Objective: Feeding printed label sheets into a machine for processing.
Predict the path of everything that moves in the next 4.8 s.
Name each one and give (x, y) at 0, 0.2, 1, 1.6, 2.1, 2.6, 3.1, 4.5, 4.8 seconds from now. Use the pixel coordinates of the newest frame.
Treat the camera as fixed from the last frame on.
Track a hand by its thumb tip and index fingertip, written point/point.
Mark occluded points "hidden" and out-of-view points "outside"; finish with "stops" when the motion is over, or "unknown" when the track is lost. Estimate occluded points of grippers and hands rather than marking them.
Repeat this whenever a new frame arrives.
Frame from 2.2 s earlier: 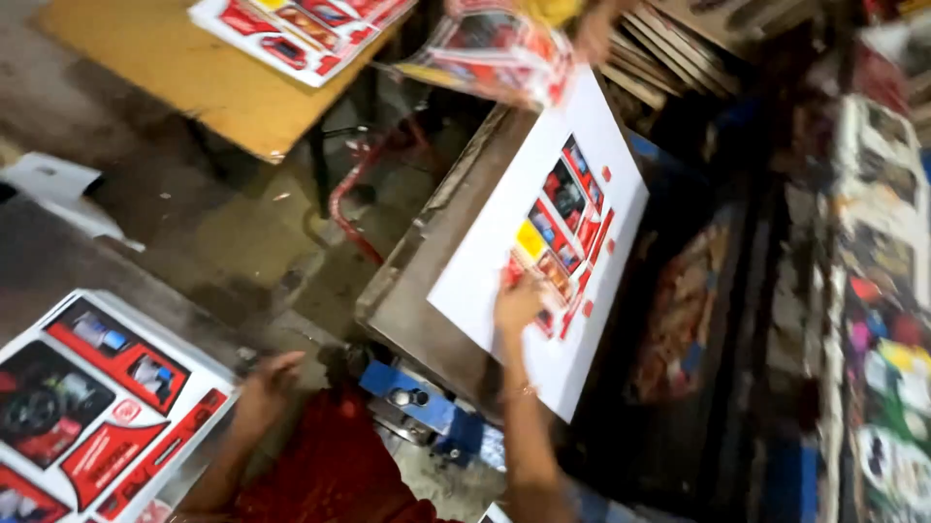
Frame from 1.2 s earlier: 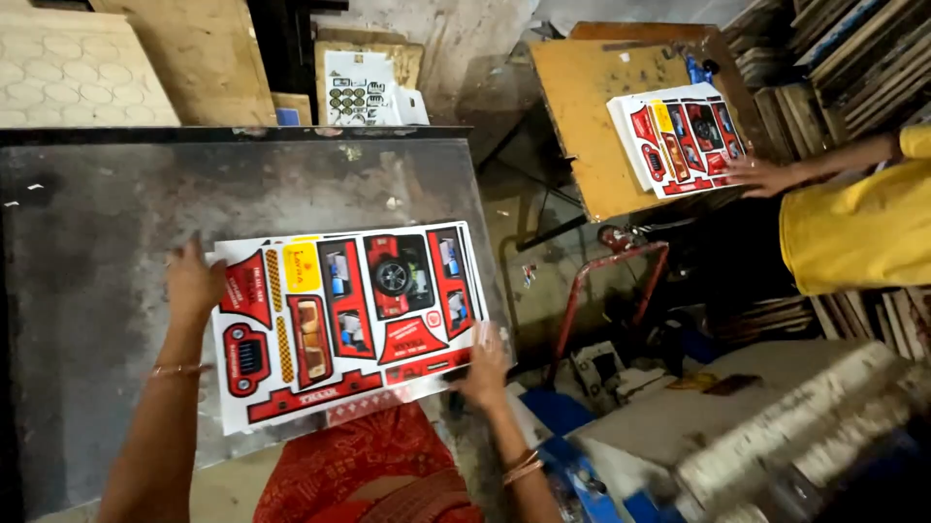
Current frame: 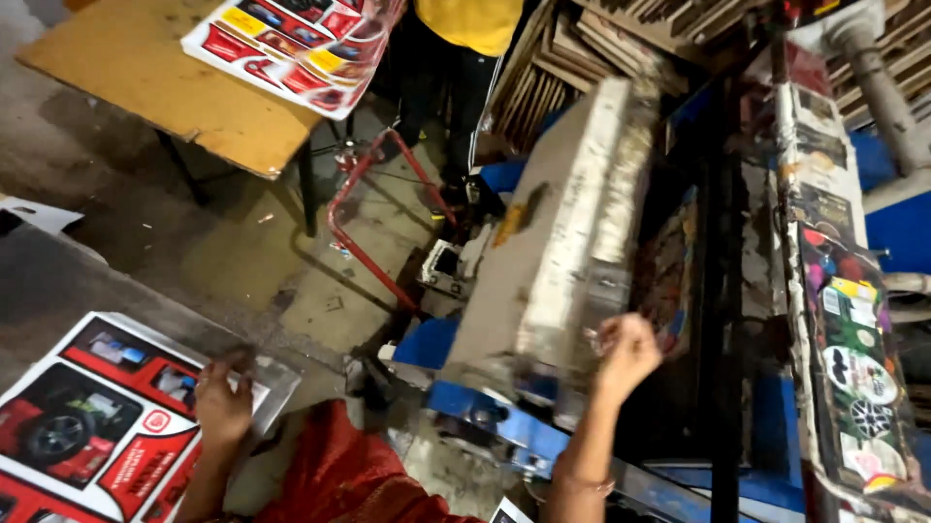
red car sticker sheet: (467, 68) (467, 68) (2, 515) (60, 513) (24, 512) (24, 512) (24, 512) hidden hidden
red car sticker sheet: (298, 44) (298, 44) (298, 44) (298, 44) (298, 44) (298, 44) (311, 306) outside outside
left hand: (251, 377)/(241, 358) (301, 373)/(299, 357) outside outside (21, 494)/outside (240, 393)/(231, 376) (253, 364)/(259, 369) outside (213, 418)/(197, 399)
right hand: (619, 316)/(604, 322) (581, 267)/(582, 253) (175, 457)/(165, 435) (233, 436)/(232, 370) (283, 437)/(280, 420) (627, 279)/(610, 275) (261, 405)/(274, 367) (263, 434)/(261, 393) (491, 335)/(486, 336)

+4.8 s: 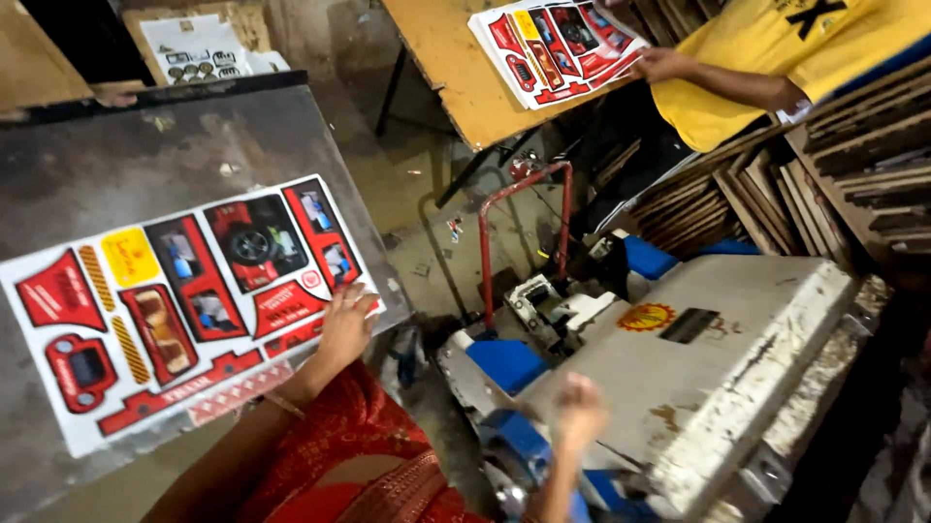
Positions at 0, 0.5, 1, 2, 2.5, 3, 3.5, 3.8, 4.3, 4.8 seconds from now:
red car sticker sheet: hidden (649, 318) (325, 261) (222, 305) (198, 299) (198, 299) (198, 299) hidden hidden hidden
red car sticker sheet: (560, 51) (560, 51) (560, 51) hidden hidden (631, 310) (297, 261) (198, 298) (230, 297) (193, 295)
left hand: (372, 314)/(371, 294) (475, 322)/(475, 310) (212, 274)/(210, 274) (87, 257)/(77, 249) (354, 286)/(354, 267) (461, 321)/(465, 311) (169, 257)/(169, 263) (38, 281)/(20, 283) (107, 256)/(104, 242) (254, 265)/(244, 243)
right hand: (596, 392)/(588, 390) (595, 315)/(603, 316) (392, 318)/(393, 305) (364, 331)/(383, 293) (595, 404)/(581, 406) (562, 318)/(581, 323) (356, 312)/(356, 295) (271, 335)/(280, 295) (355, 325)/(371, 276) (429, 344)/(432, 340)

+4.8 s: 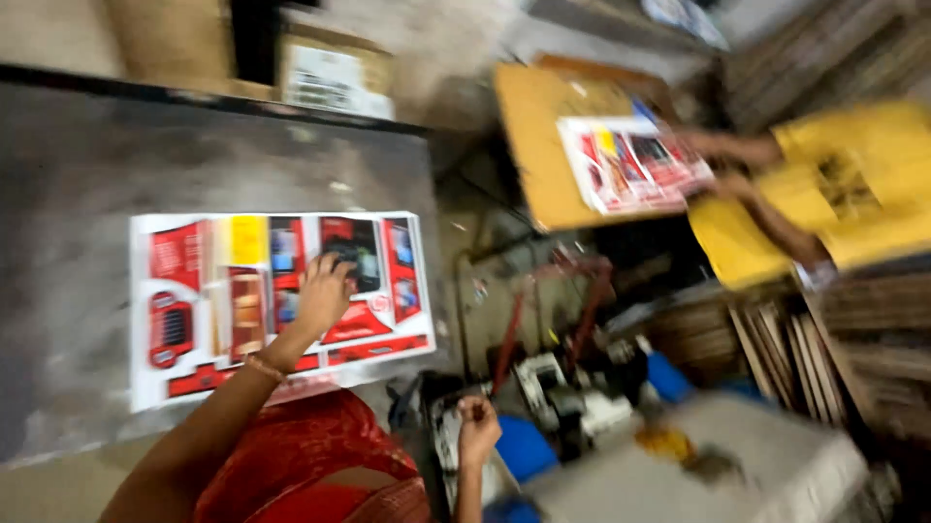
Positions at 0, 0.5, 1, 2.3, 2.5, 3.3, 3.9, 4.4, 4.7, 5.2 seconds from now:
red car sticker sheet: (629, 175) (629, 175) (492, 318) (283, 303) (260, 301) (260, 301) hidden hidden hidden hidden
red car sticker sheet: (637, 164) (637, 164) (637, 164) hidden hidden (554, 379) (258, 300) (272, 303) (271, 304) (288, 298)
left hand: (352, 285)/(351, 264) (472, 376)/(478, 361) (402, 300)/(400, 300) (215, 225)/(205, 210) (352, 293)/(355, 275) (478, 363)/(482, 358) (129, 276)/(116, 278) (189, 231)/(189, 229) (181, 224)/(173, 214) (403, 341)/(408, 322)
right hand: (472, 402)/(475, 400) (717, 512)/(717, 512) (454, 376)/(470, 352) (407, 369)/(434, 341) (455, 416)/(456, 415) (486, 382)/(512, 369) (335, 357)/(347, 331) (386, 371)/(419, 325) (403, 369)/(423, 342) outside

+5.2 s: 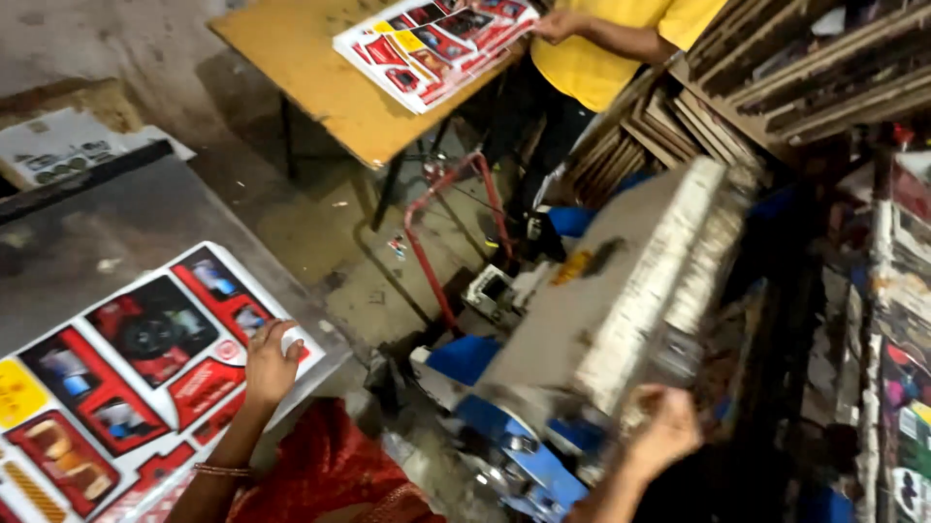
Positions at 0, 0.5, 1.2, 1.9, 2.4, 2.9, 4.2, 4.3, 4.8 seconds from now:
red car sticker sheet: hidden (478, 279) (67, 429) (98, 418) (135, 378) (135, 378) hidden hidden hidden
red car sticker sheet: (436, 44) (436, 44) hidden hidden hidden (514, 296) (152, 419) (138, 419) (113, 378)
left hand: (299, 343)/(291, 323) (391, 336)/(394, 324) outside outside (251, 350)/(246, 331) (391, 350)/(393, 336) outside outside (225, 345)/(210, 329)
right hand: (658, 387)/(642, 383) (449, 311)/(471, 295) (220, 422)/(212, 383) (293, 386)/(299, 329) (618, 396)/(597, 392) (474, 307)/(504, 297) (299, 386)/(304, 325) (298, 386)/(300, 329) (513, 366)/(503, 370)

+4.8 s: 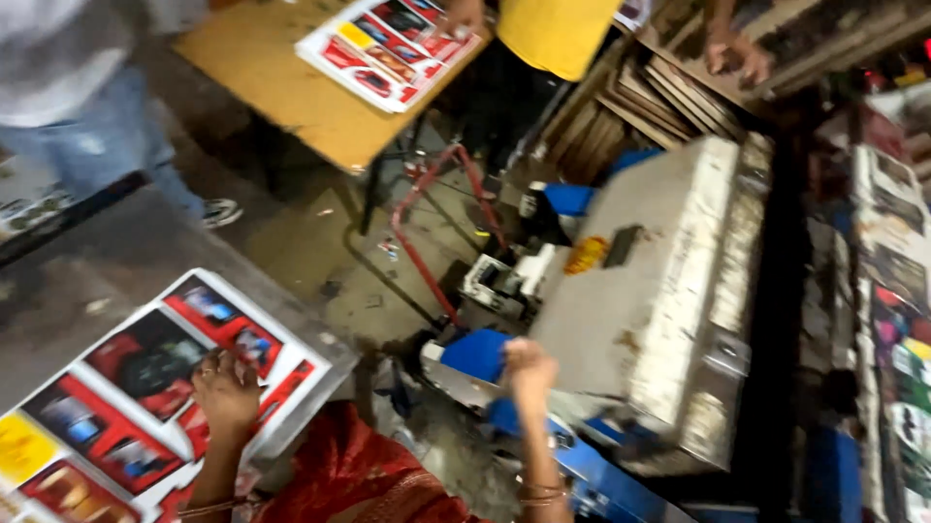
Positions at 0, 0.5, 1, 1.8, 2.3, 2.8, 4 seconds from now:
red car sticker sheet: hidden (585, 254) (261, 340) (154, 423) (139, 437) stops
left hand: (248, 364)/(232, 350) (382, 359)/(378, 346) (139, 410)/(145, 420) outside outside outside outside
right hand: (527, 349)/(518, 354) (535, 293)/(553, 286) (354, 368)/(351, 351) (300, 397)/(306, 342) (88, 516)/(51, 460) (247, 362)/(271, 324) (263, 358)/(278, 332)

